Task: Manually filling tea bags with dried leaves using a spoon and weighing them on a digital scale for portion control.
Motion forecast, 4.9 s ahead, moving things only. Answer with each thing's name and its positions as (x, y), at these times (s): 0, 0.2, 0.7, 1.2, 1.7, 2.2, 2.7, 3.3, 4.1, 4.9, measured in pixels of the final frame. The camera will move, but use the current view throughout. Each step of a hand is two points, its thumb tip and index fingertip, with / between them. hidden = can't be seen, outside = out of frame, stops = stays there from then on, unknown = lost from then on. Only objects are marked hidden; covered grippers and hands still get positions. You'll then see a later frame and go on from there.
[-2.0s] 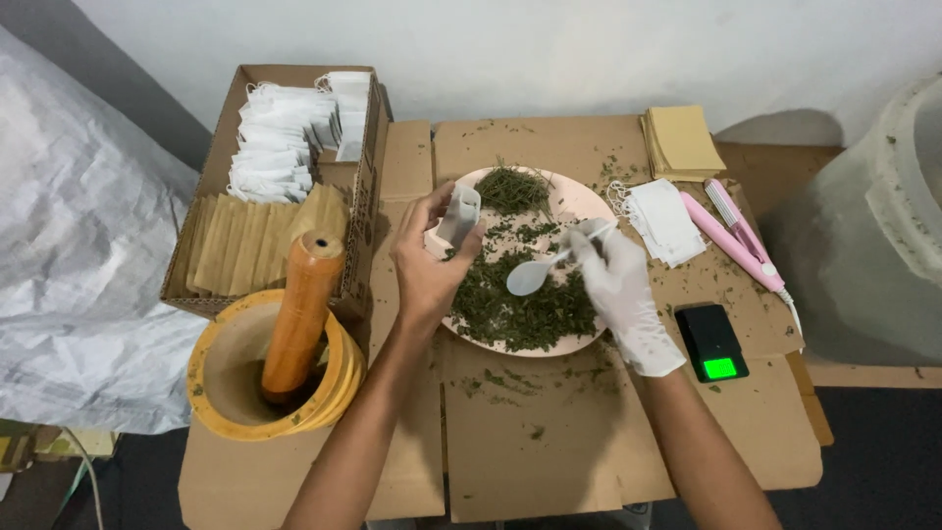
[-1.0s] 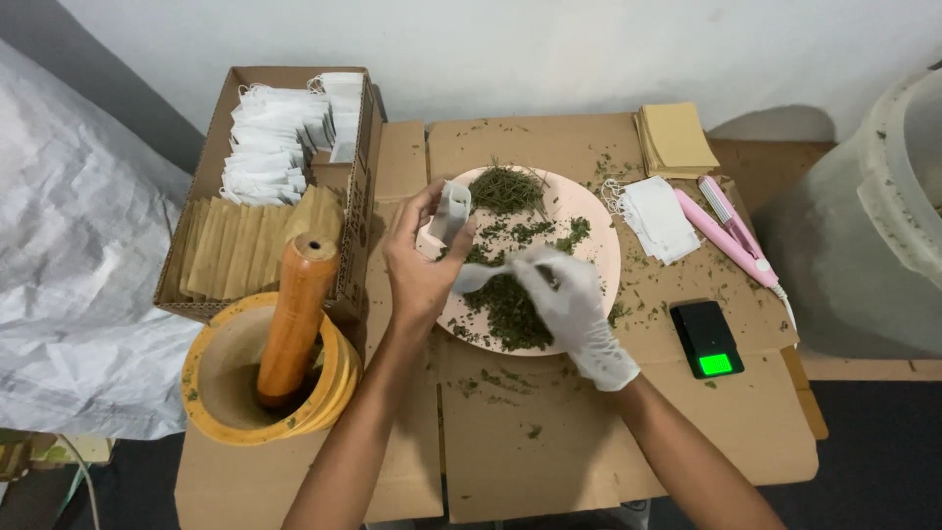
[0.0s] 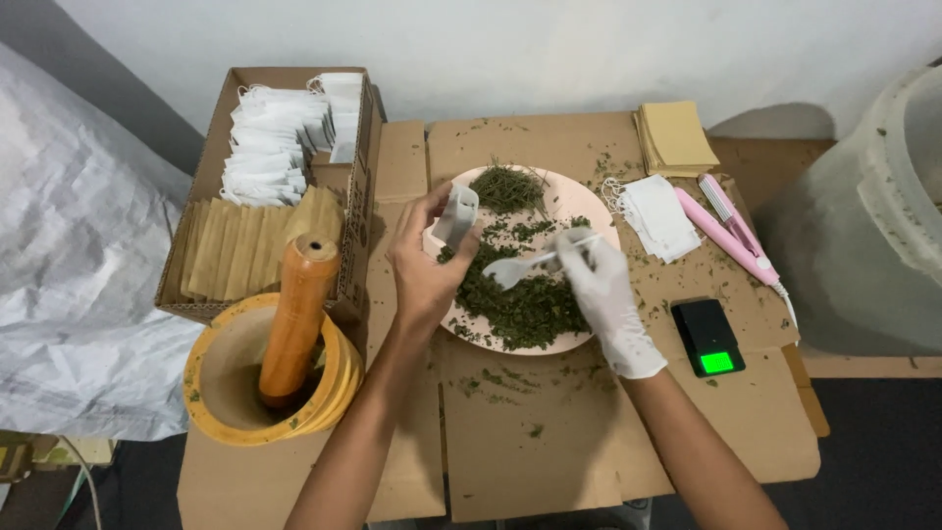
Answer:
white plastic spoon: (536, 261) (552, 238) (562, 249) (602, 209) (566, 221) (620, 275) (582, 275) (572, 268) (572, 243) (550, 273)
white tea bag: (456, 216) (458, 217) (464, 221) (498, 245) (492, 242) (472, 225) stops
left hand: (482, 228)/(449, 187) (483, 229)/(451, 187) (488, 234)/(460, 189) (517, 262)/(503, 211) (514, 258)/(495, 211) (500, 241)/(475, 191) stops
right hand: (559, 241)/(549, 249) (563, 237)/(555, 236) (590, 219)/(571, 236) (637, 177)/(613, 197) (567, 218)/(570, 229) (638, 265)/(631, 270) (597, 263)/(587, 275) (598, 268)/(588, 271) (591, 235)/(578, 239) (567, 258)/(558, 272)

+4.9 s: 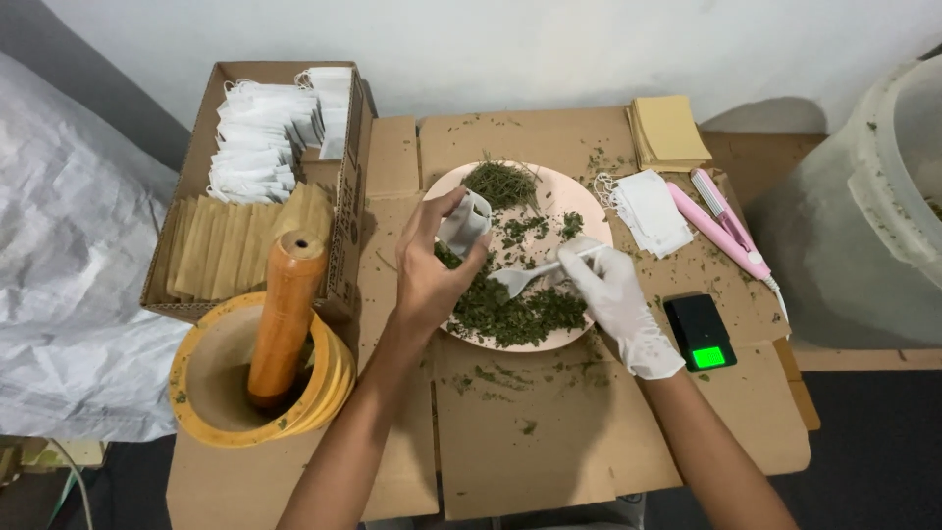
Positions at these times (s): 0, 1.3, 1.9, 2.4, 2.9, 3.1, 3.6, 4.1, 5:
white plastic spoon: (542, 269) (536, 234) (532, 236) (513, 263) (540, 271) (584, 250) (561, 259) (544, 267) (545, 232)
white tea bag: (464, 222) (500, 243) (495, 247) (452, 222) (457, 227) (462, 233) (462, 232) (464, 232) (489, 244)
left hand: (488, 239)/(463, 190) (513, 260)/(500, 209) (512, 263)/(503, 219) (477, 232)/(450, 185) (479, 236)/(454, 188) (482, 239)/(462, 193) (485, 241)/(458, 194) (484, 238)/(459, 198) (507, 258)/(487, 211)
right hand: (558, 255)/(550, 268) (531, 234)/(540, 243) (538, 211)/(543, 236) (536, 246)/(527, 268) (561, 250)/(552, 261) (600, 231)/(587, 244) (588, 237)/(572, 253) (570, 247)/(557, 260) (546, 227)/(555, 232)

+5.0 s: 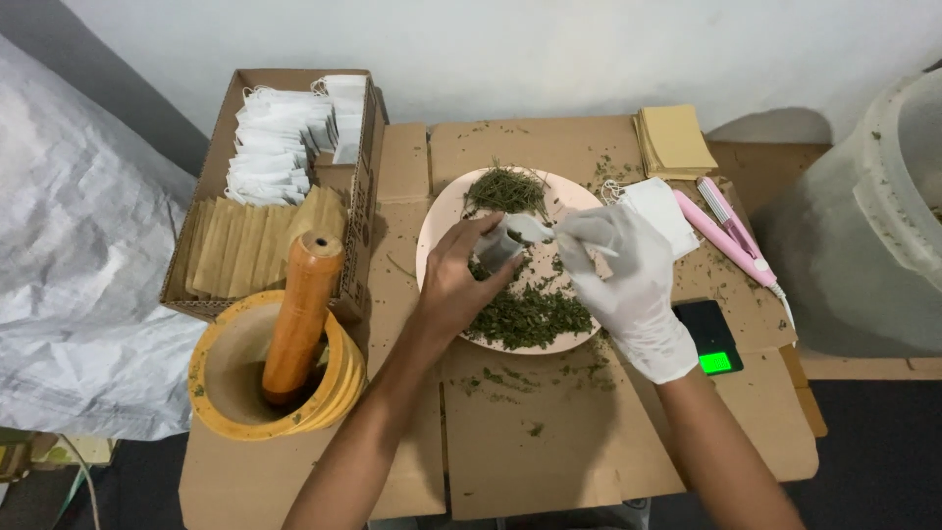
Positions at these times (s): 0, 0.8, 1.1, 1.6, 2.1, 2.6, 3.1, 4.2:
white plastic spoon: (556, 234) (555, 281) (565, 285) stops
white tea bag: (500, 246) (502, 251) (515, 257) (528, 258) (523, 268) (522, 264) (529, 260) (535, 259)
left hand: (518, 260)/(499, 214) (487, 228)/(520, 218) (499, 234)/(525, 212) (510, 244)/(514, 240) (517, 246)/(509, 249) (518, 252)/(515, 255) (521, 253)/(512, 256) (549, 282)/(545, 254)
right hand: (557, 229)/(566, 235) (555, 262)/(559, 233) (532, 243)/(536, 233) (541, 253)/(548, 243) (542, 252)/(550, 241) (538, 255)/(543, 244) (545, 253)/(550, 240) (565, 245)/(569, 234)

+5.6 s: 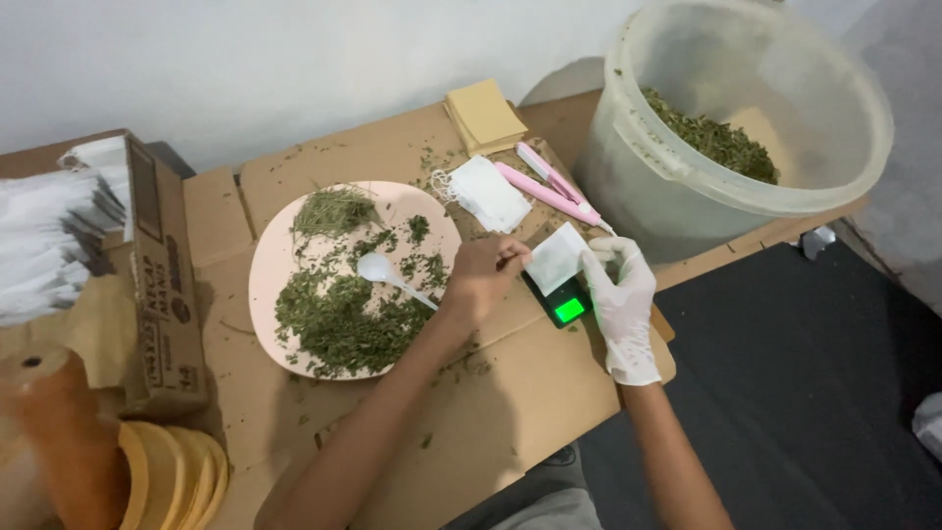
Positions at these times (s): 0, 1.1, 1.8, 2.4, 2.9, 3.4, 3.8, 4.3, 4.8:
white plastic spoon: (397, 283) (397, 283) (397, 283) (397, 283) (397, 283) (372, 269) (376, 230) (372, 249) (372, 252)
white tea bag: (555, 258) (560, 266) (560, 266) (557, 269) (381, 251) (313, 255) (303, 273) (328, 277) (335, 271)
left hand: (527, 258)/(530, 253) (524, 248)/(521, 259) (526, 249)/(523, 258) (504, 247)/(510, 231) (360, 249)/(375, 253) (304, 258)/(297, 269) (306, 282)/(291, 274) (326, 282)/(315, 275) (353, 288)/(324, 254)
right hand: (585, 252)/(595, 246) (625, 240)/(609, 249) (618, 242)/(608, 248) (582, 260)/(590, 229) (391, 236)/(395, 206) (381, 282)/(392, 267) (388, 241)/(395, 231) (382, 251)/(394, 249) (382, 255)/(388, 252)

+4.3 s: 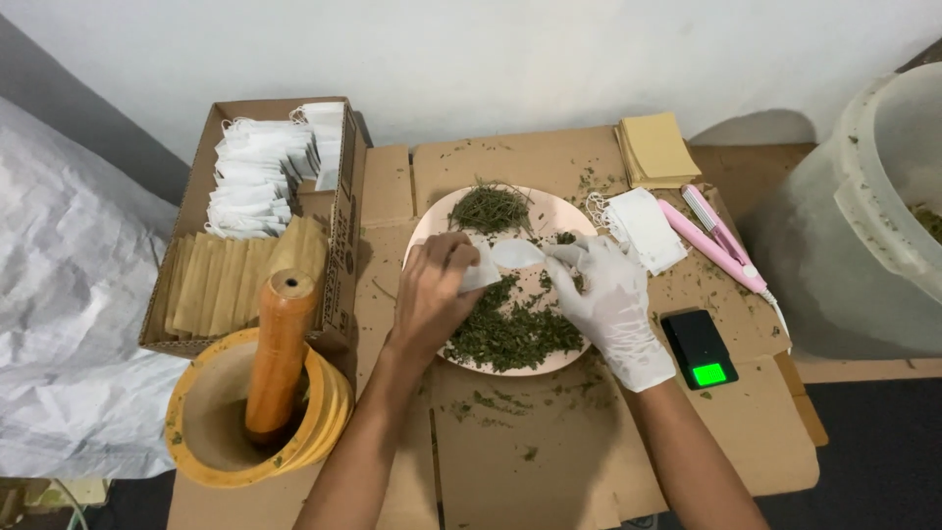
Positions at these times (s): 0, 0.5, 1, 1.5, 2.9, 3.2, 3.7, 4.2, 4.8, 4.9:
white tea bag: (478, 268) (497, 266) (493, 246) (494, 252) (491, 249) (488, 256) (485, 245) (494, 259) (489, 252) (494, 250)
left hand: (477, 273)/(475, 264) (513, 287)/(499, 250) (479, 250)/(478, 235) (486, 251)/(489, 245) (477, 244)/(478, 237) (468, 244)/(467, 237) (464, 241)/(468, 235) (475, 247)/(480, 256) (474, 239)/(477, 237) (475, 245)/(474, 235)
right hand: (544, 260)/(554, 260) (541, 263)/(545, 261) (547, 252)/(551, 245) (533, 266)/(534, 264) (539, 264)/(539, 254) (530, 268)/(525, 265) (542, 264)/(542, 254) (533, 269)/(531, 259) (548, 264)/(547, 256) (544, 264)/(546, 253)

